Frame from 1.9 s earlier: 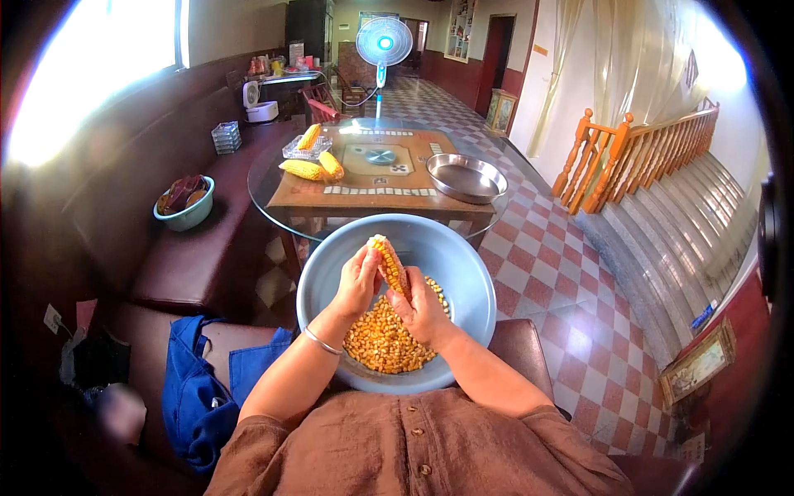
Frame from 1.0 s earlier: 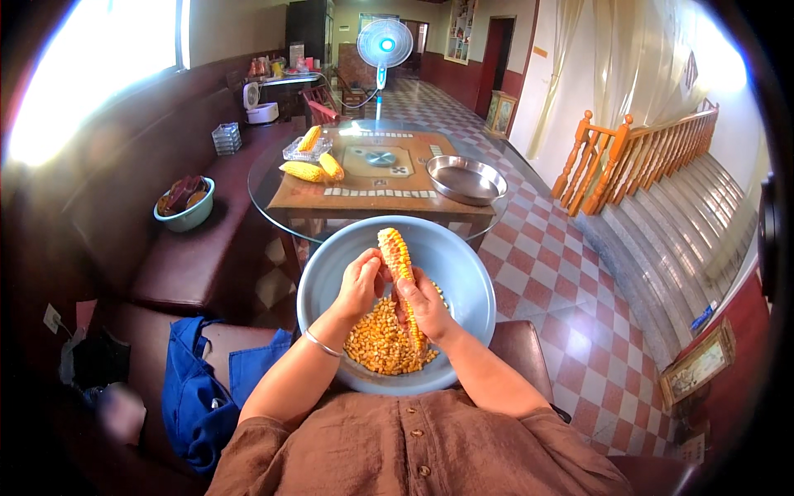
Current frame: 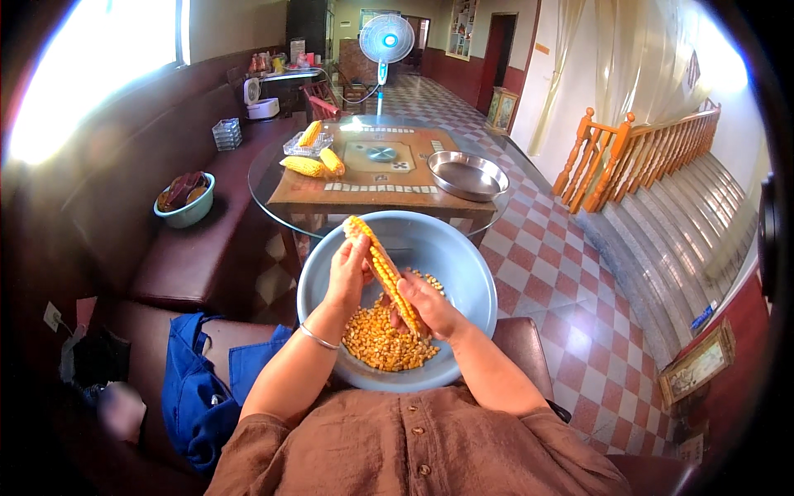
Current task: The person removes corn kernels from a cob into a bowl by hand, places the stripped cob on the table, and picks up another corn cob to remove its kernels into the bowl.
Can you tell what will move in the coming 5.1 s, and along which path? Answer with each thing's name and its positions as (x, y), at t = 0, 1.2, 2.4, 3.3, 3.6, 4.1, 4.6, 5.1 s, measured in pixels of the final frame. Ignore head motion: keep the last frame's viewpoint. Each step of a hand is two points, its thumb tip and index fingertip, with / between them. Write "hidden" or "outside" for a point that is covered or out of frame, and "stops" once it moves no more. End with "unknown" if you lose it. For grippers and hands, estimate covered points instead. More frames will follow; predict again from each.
partly shelled yellow corn cob: (386, 273) (435, 239) (429, 225) (421, 232) (423, 228) (430, 232) (422, 234) (418, 235)
left hand: (363, 236)/(371, 244) (424, 301)/(422, 306) (422, 282)/(422, 295) (428, 292)/(426, 291) (424, 283)/(416, 293) (420, 276)/(425, 285) (413, 277)/(411, 283) (409, 272)/(413, 290)
right hand: (402, 280)/(388, 279) (444, 256)/(419, 249) (444, 239)/(415, 241) (428, 234)/(411, 240) (426, 237)/(412, 241) (440, 230)/(416, 241) (437, 233)/(411, 244) (427, 239)/(407, 248)

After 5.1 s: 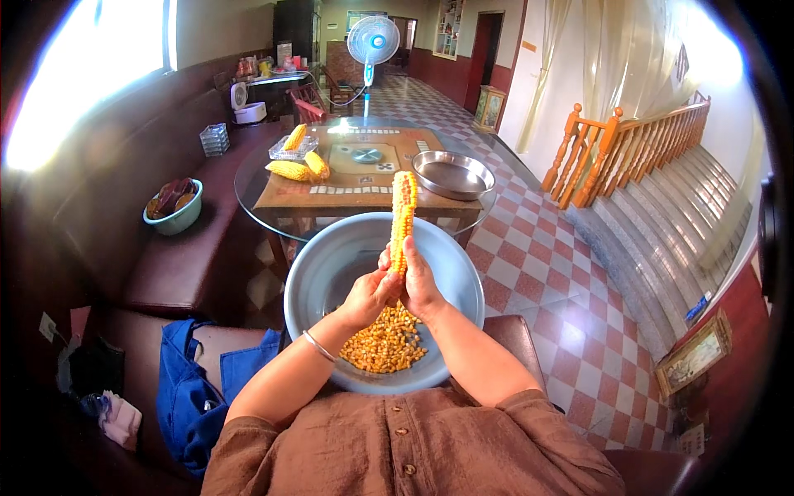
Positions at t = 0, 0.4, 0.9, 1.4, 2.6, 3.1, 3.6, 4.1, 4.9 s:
partly shelled yellow corn cob: (401, 236) (405, 237) (395, 240) (399, 240) (391, 233) (379, 230) stops
left hand: (393, 273)/(398, 291) (387, 269)/(396, 283) (391, 274)/(398, 281) (394, 273)/(399, 286) (395, 269)/(396, 263) (376, 260)/(374, 255) (387, 264)/(381, 263) (383, 260)/(384, 256) (379, 254)/(391, 260)
right hand: (410, 239)/(390, 250) (421, 234)/(393, 245) (408, 243)/(379, 257) (410, 241)/(382, 259) (405, 245)/(383, 247) (369, 285)/(365, 259) (367, 276)/(369, 265) (367, 279)/(367, 262) (369, 281)/(368, 271)

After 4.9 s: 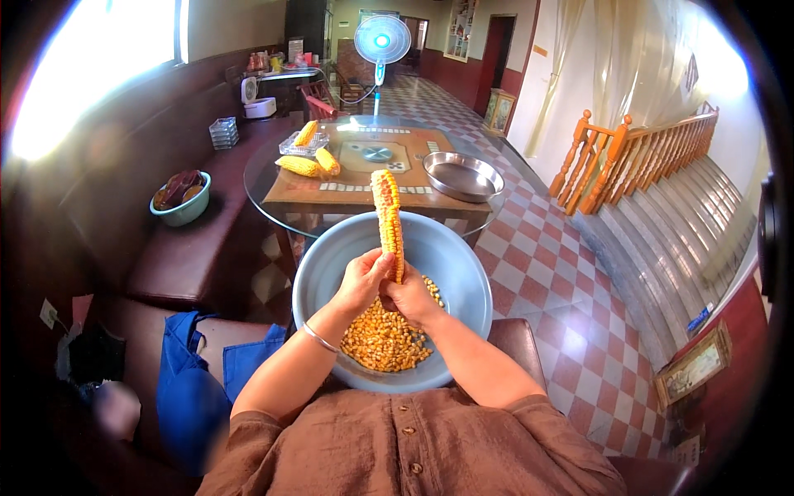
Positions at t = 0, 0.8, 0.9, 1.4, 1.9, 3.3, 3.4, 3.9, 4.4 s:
partly shelled yellow corn cob: (391, 234) (391, 236) (391, 236) (388, 238) (385, 240) (384, 243) (389, 250) (396, 251) (396, 256)
right hand: (377, 279)/(377, 269) (374, 280)/(376, 272) (375, 280)/(374, 273) (371, 282)/(376, 280) (369, 285)/(373, 280) (374, 290)/(372, 282) (382, 295)/(377, 286) (388, 299)/(389, 288) (387, 308)/(389, 292)

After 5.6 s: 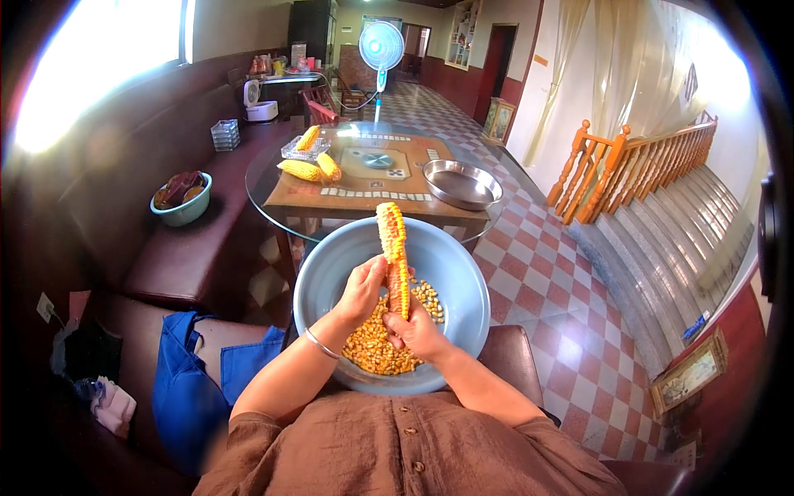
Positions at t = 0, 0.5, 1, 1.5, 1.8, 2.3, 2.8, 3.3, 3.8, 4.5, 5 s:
partly shelled yellow corn cob: (396, 262) (395, 263) (390, 266) (387, 265) (386, 267) (383, 269) (431, 255) (424, 259) (421, 259) (416, 258) (413, 259)
left hand: (382, 258)/(403, 258) (381, 257)/(402, 259) (377, 254)/(398, 256) (371, 249)/(395, 253) (374, 250)/(394, 257) (372, 249)/(391, 251) (424, 303)/(431, 277) (415, 292)/(426, 277) (413, 290)/(424, 277) stops
right hand: (387, 315)/(387, 297) (385, 315)/(388, 297) (385, 319)/(388, 298) (387, 314)/(390, 295) (390, 317)/(393, 299) (408, 294)/(382, 302) (437, 285)/(419, 283) (436, 284)/(412, 287) (437, 282)/(413, 293) (427, 285)/(405, 284) (423, 287)/(405, 283)

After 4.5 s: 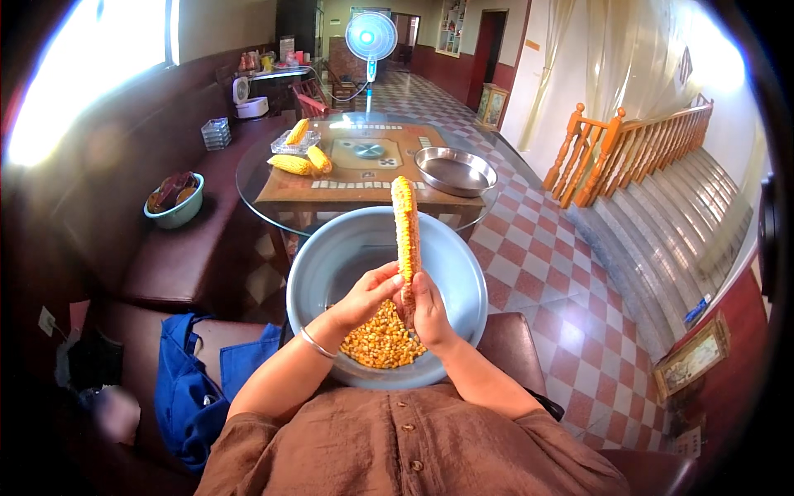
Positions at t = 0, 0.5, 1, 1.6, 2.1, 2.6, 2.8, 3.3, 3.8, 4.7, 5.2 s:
partly shelled yellow corn cob: (408, 248) (405, 249) (408, 250) (408, 251) (403, 252) (398, 252) (398, 251) (393, 252) (389, 252) stops
left hand: (405, 277)/(418, 270) (404, 276)/(416, 272) (399, 264)/(407, 268) (398, 272)/(399, 280) (393, 271)/(401, 279) (394, 275)/(405, 280) (401, 271)/(408, 276) (395, 268)/(404, 278) (394, 267)/(402, 272) (389, 265)/(397, 265) (384, 260)/(395, 269)
right hand: (420, 276)/(398, 275) (417, 277)/(398, 274) (418, 274)/(400, 277) (419, 276)/(401, 273) (417, 279)/(397, 277) (421, 274)/(397, 292) (408, 284)/(395, 279) (404, 286)/(394, 279) (404, 286)/(393, 282) (394, 293)/(390, 282) (402, 287)/(390, 286)

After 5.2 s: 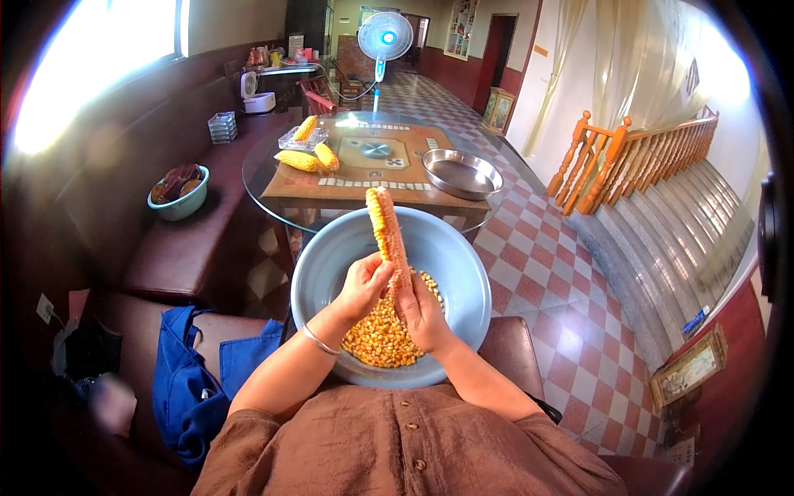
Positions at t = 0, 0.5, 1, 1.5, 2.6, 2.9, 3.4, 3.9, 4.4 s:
partly shelled yellow corn cob: (392, 252) (390, 256) (407, 261) (405, 262) (403, 264) (399, 263) stops
left hand: (391, 259)/(402, 268) (397, 263)/(401, 258) (412, 280)/(408, 275) (409, 275)/(414, 266) (399, 269)/(413, 267) (407, 273)/(416, 267) (405, 271)/(413, 260) stops
right hand: (409, 287)/(396, 285) (391, 300)/(380, 285) (392, 294)/(396, 278) (390, 300)/(392, 285) (388, 305)/(391, 287) (388, 298)/(393, 278) (383, 308)/(384, 299) (385, 301)/(386, 289) (383, 308)/(385, 295)

